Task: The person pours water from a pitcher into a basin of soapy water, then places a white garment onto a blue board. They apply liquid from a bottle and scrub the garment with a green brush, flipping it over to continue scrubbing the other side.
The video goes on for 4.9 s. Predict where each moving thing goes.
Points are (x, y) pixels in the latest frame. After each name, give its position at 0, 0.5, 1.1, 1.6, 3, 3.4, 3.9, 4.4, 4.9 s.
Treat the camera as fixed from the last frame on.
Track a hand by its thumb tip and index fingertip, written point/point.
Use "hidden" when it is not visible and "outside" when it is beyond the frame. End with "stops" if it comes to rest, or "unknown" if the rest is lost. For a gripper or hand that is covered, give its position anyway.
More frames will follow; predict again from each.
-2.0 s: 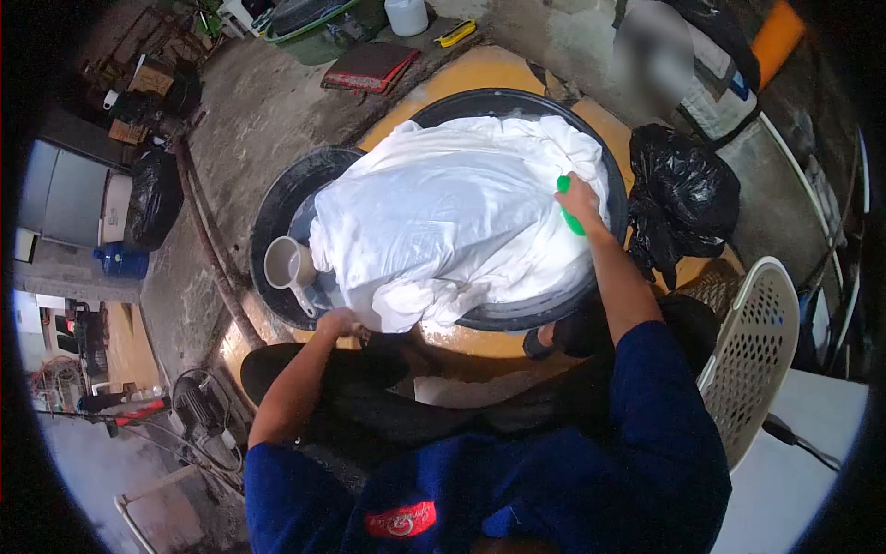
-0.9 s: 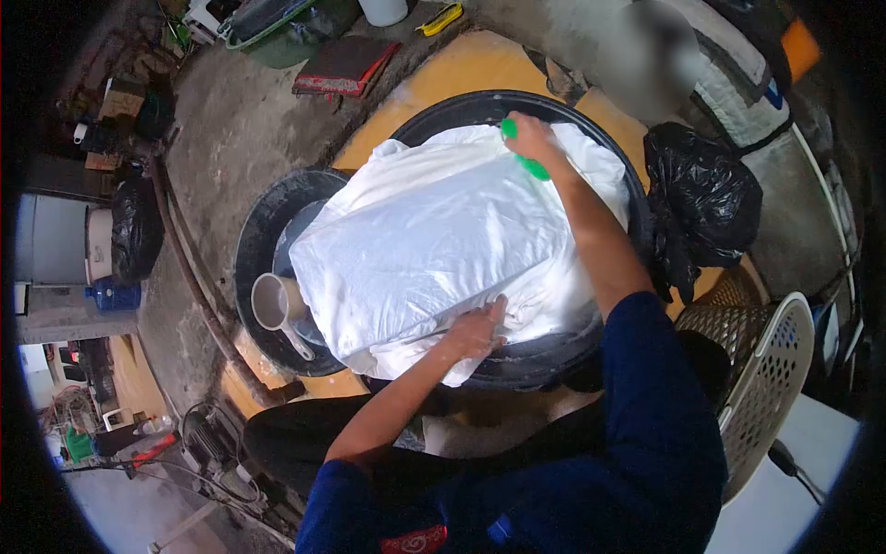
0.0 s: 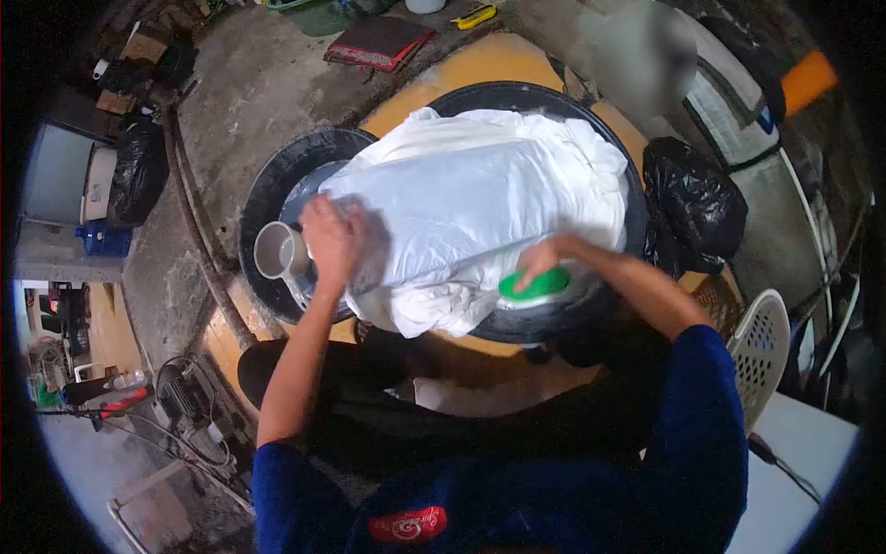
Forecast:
green scrub brush: (534, 284) (469, 265) (369, 238) (479, 196) (538, 164) (539, 156) (506, 143) (398, 174) (343, 214)
left hand: (355, 212)/(333, 199) (341, 210)/(328, 224) (349, 228)/(338, 244) (345, 222)/(343, 236) (344, 224)/(347, 252) (342, 225)/(350, 252) (344, 222)/(346, 248) (336, 227)/(344, 237) (329, 226)/(345, 228)
right hand: (519, 293)/(526, 281) (504, 295)/(502, 289) (379, 245)/(373, 230) (469, 206)/(473, 180) (509, 179)/(517, 161) (510, 165)/(516, 159) (492, 158)/(500, 148) (408, 194)/(411, 167) (354, 232)/(359, 207)

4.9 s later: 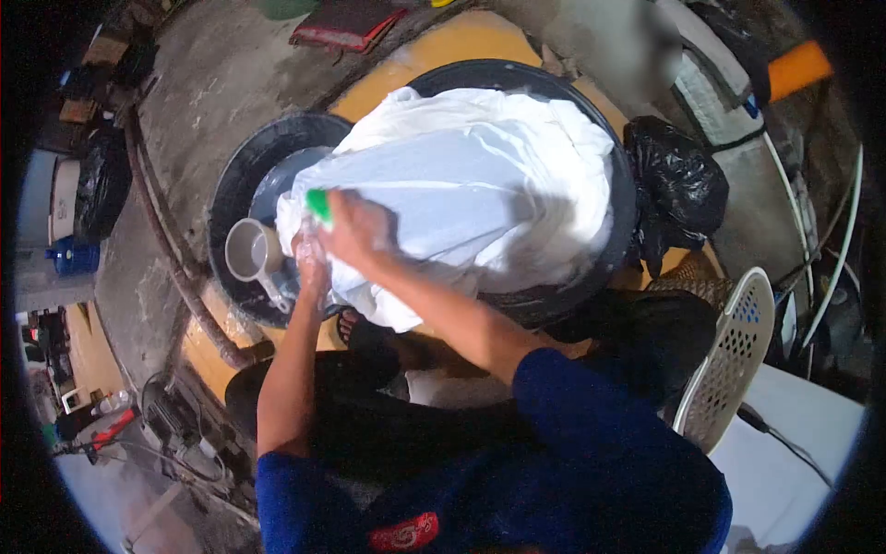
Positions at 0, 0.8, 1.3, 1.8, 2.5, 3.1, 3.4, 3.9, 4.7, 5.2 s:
green scrub brush: (323, 208) (358, 199) (310, 196) (367, 166) (391, 142) (345, 171) (539, 171) (576, 193) (588, 223) (563, 251)
white garment: (443, 201) (442, 201) (441, 199) (446, 197) (449, 190) (449, 197) (440, 202) (439, 226) (459, 225) (459, 221)
left hand: (307, 221)/(323, 222) (307, 209)/(323, 230) (302, 222)/(319, 229) (308, 212)/(319, 230) (308, 207)/(319, 232) (304, 214)/(316, 234) (309, 204)/(322, 228) (373, 305)/(377, 284) (371, 320)/(382, 302) (393, 317)/(399, 295)
right hand: (335, 227)/(339, 199) (370, 218)/(378, 189) (327, 212)/(331, 181) (376, 185)/(386, 159) (397, 158)/(404, 137) (362, 190)/(359, 163) (529, 166)/(546, 155) (558, 198)/(564, 168) (574, 233)/(572, 192) (551, 265)/(542, 231)

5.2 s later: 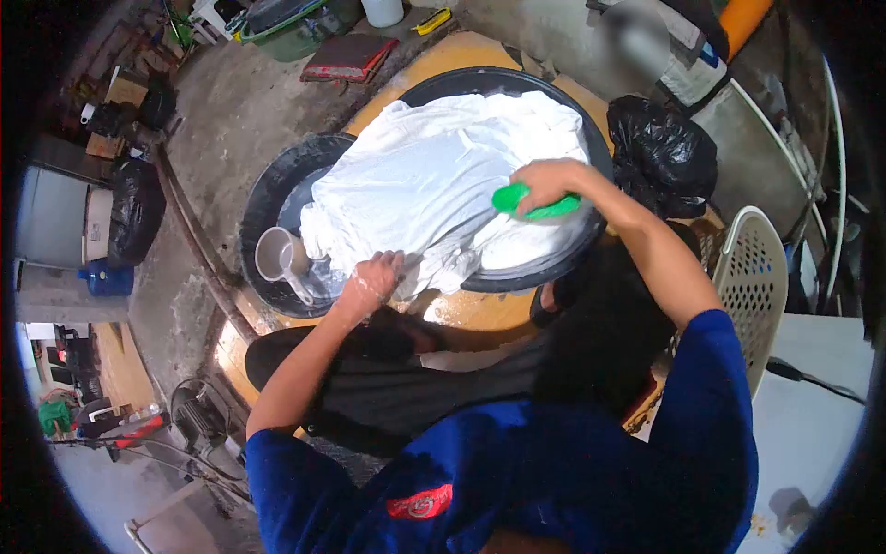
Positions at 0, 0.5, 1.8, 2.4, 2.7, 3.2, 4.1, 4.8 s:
green scrub brush: (534, 202) hidden (361, 171) (460, 140) (350, 184) (549, 182) (518, 253) (518, 253)
white garment: (443, 191) (431, 190) (448, 183) (445, 182) (447, 181) (438, 192) (423, 189) (436, 190)
left hand: (395, 279)/(398, 258) (331, 206)/(330, 220) (322, 203)/(332, 225) (325, 194)/(331, 216) (324, 196)/(337, 216) (319, 211)/(336, 210) (240, 208)/(241, 215) (333, 210)/(330, 188)
right hand: (523, 213)/(515, 190) (492, 269)/(492, 254) (375, 171)/(376, 159) (447, 147)/(451, 135) (364, 180)/(359, 165) (532, 183)/(534, 175) (525, 205)/(524, 200) (528, 170)/(528, 161)

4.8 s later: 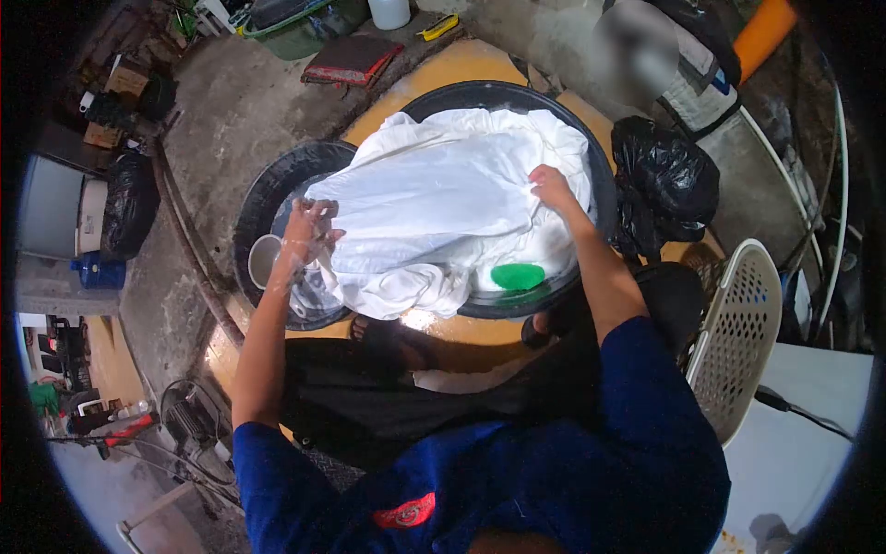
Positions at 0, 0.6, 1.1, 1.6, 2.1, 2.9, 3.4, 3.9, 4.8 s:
left hand: (329, 228)/(327, 205) (342, 225)/(341, 208) (329, 181)/(332, 192) (311, 154)/(311, 141) (328, 175)/(333, 163) (326, 150)/(328, 138) (324, 141)/(313, 146) (312, 223)/(319, 187) (308, 202)/(299, 203)
right hand: (530, 191)/(531, 182) (529, 211)/(531, 195) (531, 144)/(537, 142) (535, 140)/(533, 139) (515, 177)/(515, 167) (530, 84)/(533, 79) (499, 130)/(495, 119) (518, 142)/(516, 126) (538, 175)/(521, 153)

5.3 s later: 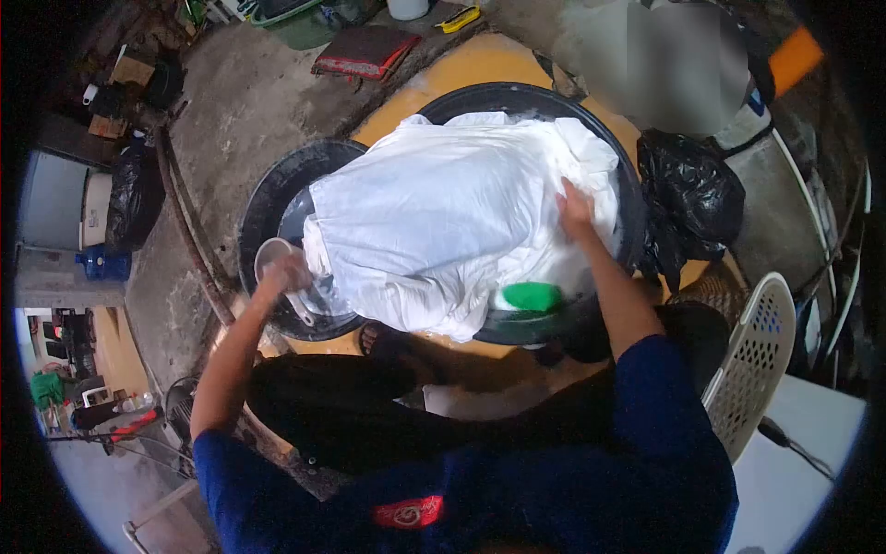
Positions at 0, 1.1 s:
left hand: (297, 260)/(303, 266) (489, 291)/(483, 261)
right hand: (557, 196)/(563, 178) (533, 177)/(529, 166)

